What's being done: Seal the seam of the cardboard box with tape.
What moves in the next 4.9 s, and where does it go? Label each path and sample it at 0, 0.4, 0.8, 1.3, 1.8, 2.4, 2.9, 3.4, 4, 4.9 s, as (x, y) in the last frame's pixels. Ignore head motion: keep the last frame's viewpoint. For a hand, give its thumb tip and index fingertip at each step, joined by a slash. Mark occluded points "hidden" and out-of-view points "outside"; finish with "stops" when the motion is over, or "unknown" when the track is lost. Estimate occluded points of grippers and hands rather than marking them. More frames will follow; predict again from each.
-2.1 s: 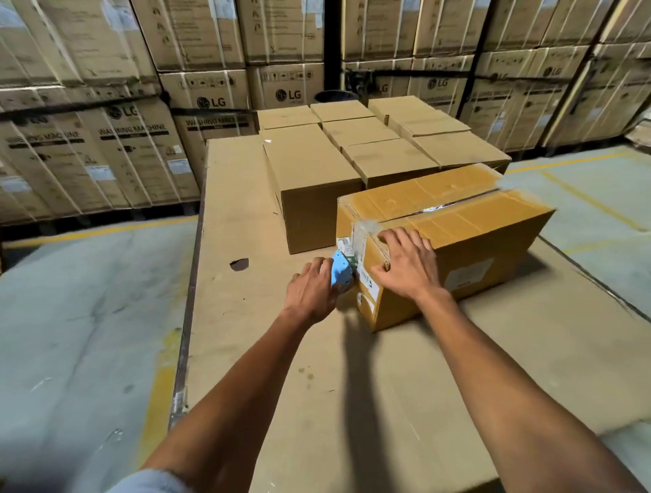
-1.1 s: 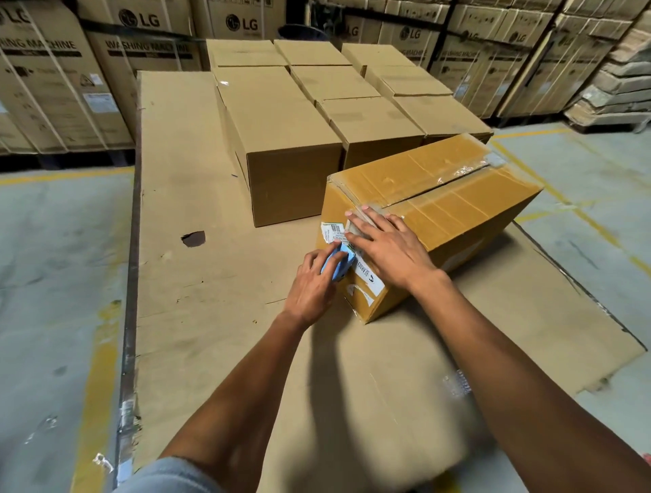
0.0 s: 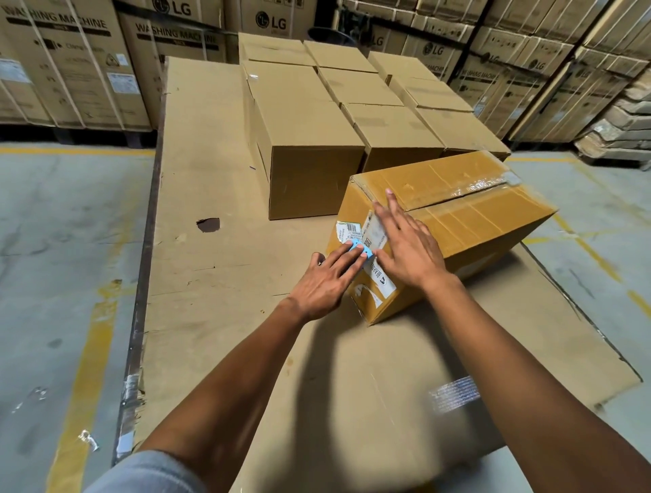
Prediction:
blue tape cutter with tape roll: (348, 258) (347, 255) (352, 255) (353, 309) (340, 256) (340, 247) (340, 271) (338, 262) (318, 262) (303, 275)
left hand: (339, 285)/(359, 251) (342, 281)/(361, 248) (355, 280)/(361, 246) (346, 324)/(362, 292) (333, 286)/(352, 252) (332, 269)/(343, 234) (319, 277)/(347, 235) (345, 302)/(348, 244) (303, 306)/(333, 251) (303, 304)/(307, 259)
right hand: (373, 251)/(377, 197) (369, 255)/(380, 193) (370, 252)/(380, 192) (366, 255)/(379, 191) (370, 257)/(380, 192) (346, 266)/(335, 214) (357, 247)/(343, 227) (339, 224)/(335, 224) (337, 228)/(331, 241) (322, 264)/(322, 255)

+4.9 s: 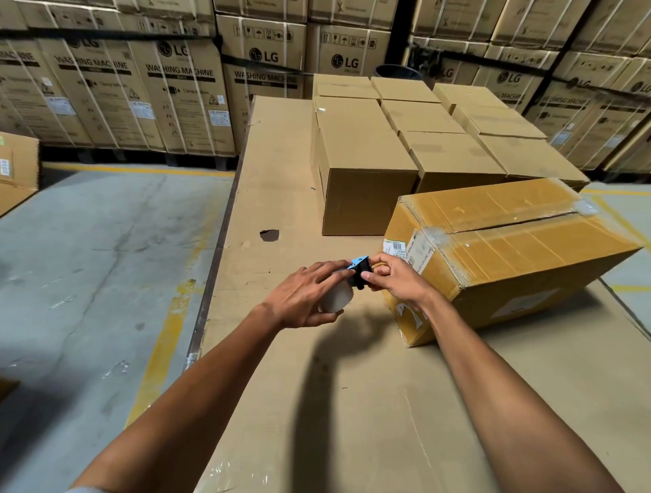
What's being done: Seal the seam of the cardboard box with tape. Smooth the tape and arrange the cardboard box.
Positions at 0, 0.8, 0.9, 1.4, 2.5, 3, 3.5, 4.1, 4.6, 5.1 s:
yellow-brown cardboard box with labels: (505, 252) (505, 252) (505, 252) (505, 252) (493, 252) (492, 250) (493, 253) (493, 253) (488, 255) (498, 254)
blue tape cutter with tape roll: (344, 283) (337, 294) (333, 302) (327, 308) (316, 311) stops
left hand: (341, 311)/(349, 269) (329, 321)/(343, 285) (323, 315)/(341, 291) (324, 311)/(334, 297) (449, 259)/(428, 235) (444, 269)/(413, 257) (434, 260)/(412, 246) (437, 254)/(422, 231) (435, 254)/(414, 233) (447, 254)/(432, 228)
right hand: (364, 276)/(365, 268) (350, 292)/(349, 292) (347, 298)/(346, 301) (349, 307)/(341, 308) (450, 254)/(436, 230) (449, 252)/(448, 226) (445, 252)/(436, 224) (446, 250)/(433, 224) (438, 246)/(438, 220) (453, 242)/(448, 215)

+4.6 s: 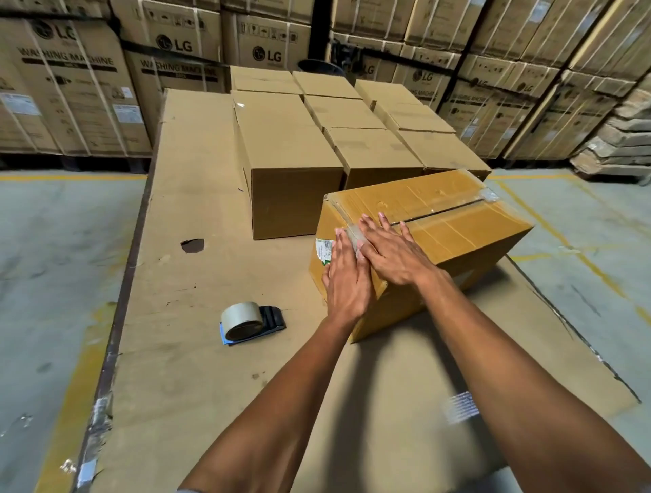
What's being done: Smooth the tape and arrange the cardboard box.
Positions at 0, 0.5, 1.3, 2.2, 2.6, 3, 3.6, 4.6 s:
left hand: (362, 252)/(341, 232) (373, 251)/(358, 225) (375, 256)/(355, 232) (375, 261)/(356, 234) (373, 266)/(349, 251) (381, 264)/(364, 236) (366, 231)/(335, 238) (354, 233)/(339, 240)
right hand: (364, 243)/(362, 217) (378, 238)/(371, 212) (375, 242)/(364, 214) (375, 241)/(363, 217) (375, 242)/(382, 215) (382, 240)/(371, 222) (371, 227)/(403, 206) (373, 221)/(404, 208)

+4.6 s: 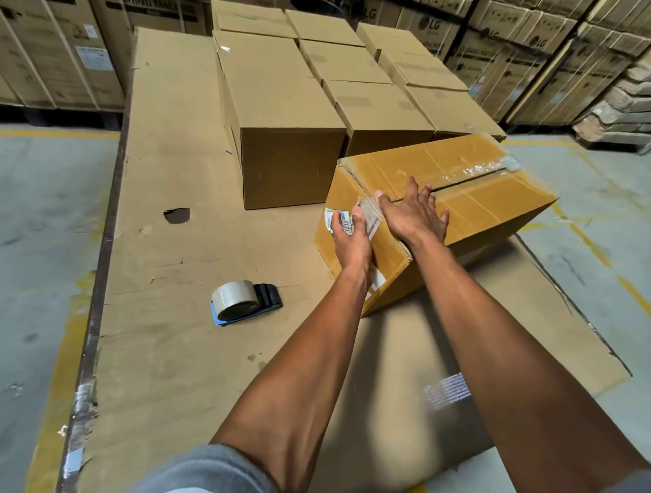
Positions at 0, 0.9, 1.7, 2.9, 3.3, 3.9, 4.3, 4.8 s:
yellow-brown cardboard box with labels: (431, 212) (431, 214) (432, 214) (433, 213) (432, 212) (432, 214) (428, 214) (399, 200)
left hand: (358, 206)/(340, 213) (353, 216)/(336, 211) (379, 229)/(356, 209) (371, 248)/(355, 233) (385, 239)/(365, 216) (370, 228)/(357, 219) (422, 235)/(408, 201) (382, 230)/(369, 193)
right hand: (380, 193)/(415, 178) (399, 198)/(405, 170) (387, 208)/(382, 183) (403, 208)/(401, 193) (401, 212)/(387, 196) (396, 211)/(394, 192) (438, 207)/(455, 186) (407, 197)/(420, 181)

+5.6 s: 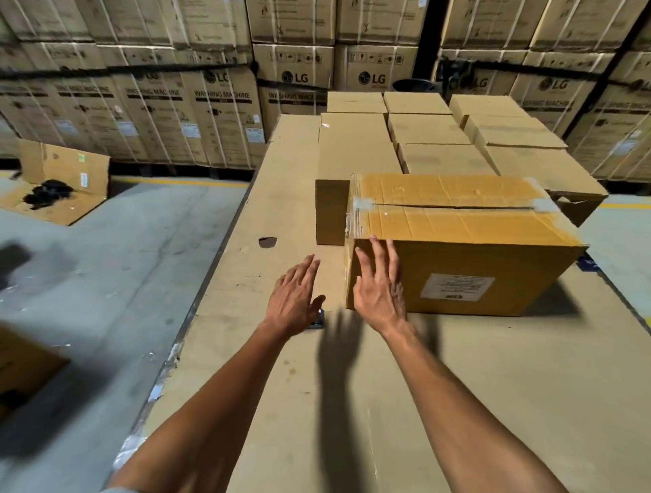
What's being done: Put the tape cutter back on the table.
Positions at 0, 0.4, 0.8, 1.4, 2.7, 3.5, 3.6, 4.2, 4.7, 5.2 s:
blue tape cutter with tape roll: (311, 318) (297, 316) (298, 318) (298, 318) (298, 314) (300, 313) (300, 314) (293, 303) (293, 277) (292, 270)
left hand: (322, 296)/(313, 259) (295, 325)/(292, 289) (294, 330)/(297, 296) (295, 328)/(297, 293) (283, 305)/(288, 293) (290, 312)/(294, 294) (291, 313)/(295, 296) (279, 300)/(292, 287) (279, 282)/(292, 262) (279, 273)/(292, 255)
right hand: (362, 282)/(361, 250) (324, 308)/(332, 294) (316, 314)/(320, 315) (321, 316)/(315, 317) (327, 319)/(324, 317) (333, 318)/(331, 314) (332, 319)/(329, 316) (318, 307)/(318, 304) (315, 277)/(317, 277) (332, 253)/(319, 267)

